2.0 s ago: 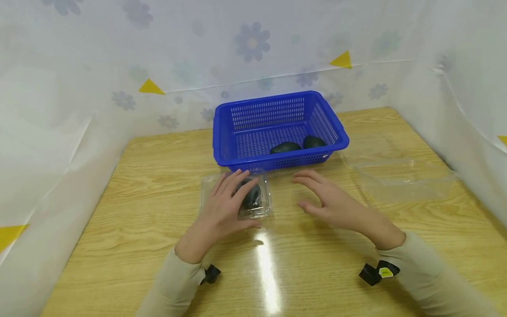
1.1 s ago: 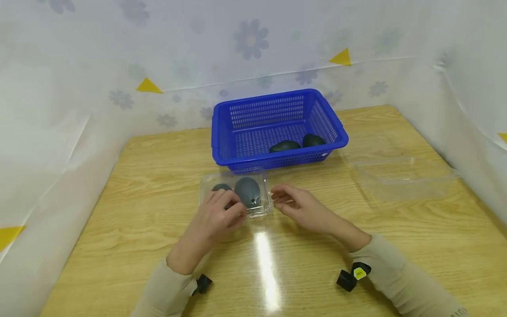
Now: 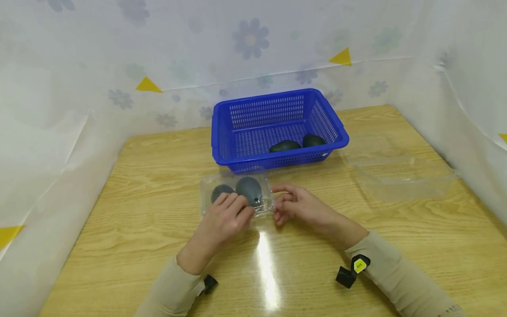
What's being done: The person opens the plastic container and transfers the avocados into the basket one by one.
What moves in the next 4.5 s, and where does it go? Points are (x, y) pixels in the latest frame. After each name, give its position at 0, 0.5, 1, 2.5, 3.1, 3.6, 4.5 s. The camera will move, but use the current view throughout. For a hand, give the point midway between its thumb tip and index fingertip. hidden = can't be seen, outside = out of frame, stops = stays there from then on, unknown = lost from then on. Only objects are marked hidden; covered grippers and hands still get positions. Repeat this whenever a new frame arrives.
clear plastic clamshell container: (236, 194) (244, 196) (253, 196) (266, 196) (268, 196) (272, 196) (278, 200)
dark green avocado: (249, 191) (256, 193) (266, 194) (279, 193) (283, 196) (284, 196) (288, 202)
dark green avocado: (223, 195) (229, 199) (239, 199) (252, 196) (253, 195) (256, 198) (267, 215)
left hand: (249, 209) (256, 210) (270, 212) (284, 207) (282, 199) (282, 202) (277, 188)
right hand: (276, 198) (282, 200) (293, 203) (305, 205) (305, 207) (310, 204) (316, 208)

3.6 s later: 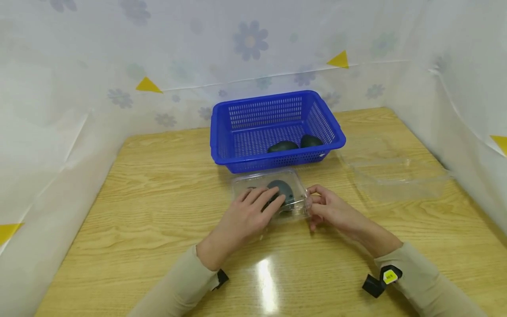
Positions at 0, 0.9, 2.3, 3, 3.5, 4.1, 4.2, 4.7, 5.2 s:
dark green avocado: (281, 195) (285, 201) (287, 207) (287, 206) (285, 207) (286, 206) (287, 205) (294, 199) (304, 188)
dark green avocado: (254, 197) (265, 213) stops
left hand: (279, 201) (274, 187) (268, 209) stops
right hand: (307, 204) (313, 207) (314, 200) (284, 202) (282, 206) (284, 203) (285, 202) (289, 197) (299, 186)

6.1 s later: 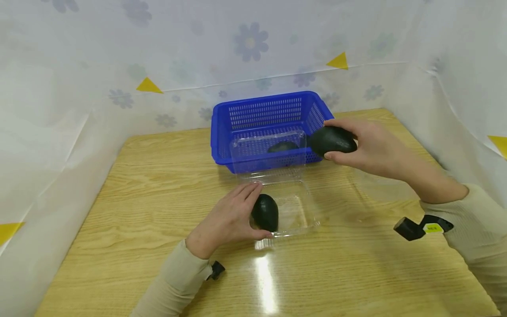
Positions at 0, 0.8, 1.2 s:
dark green avocado: (332, 142) (322, 122) (315, 120)
right hand: (327, 141) (319, 121) (312, 120)

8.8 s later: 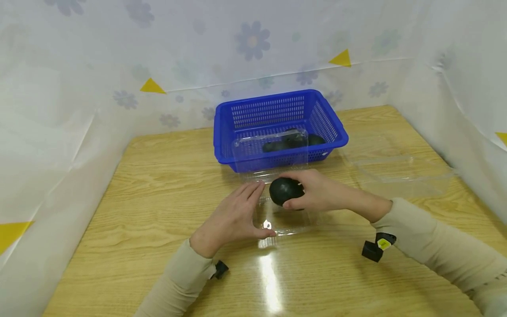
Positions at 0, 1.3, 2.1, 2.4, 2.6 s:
dark green avocado: (287, 192) (332, 149) (330, 127) (326, 119) (323, 116)
right hand: (282, 193) (325, 148) (325, 124) (321, 117) (319, 113)

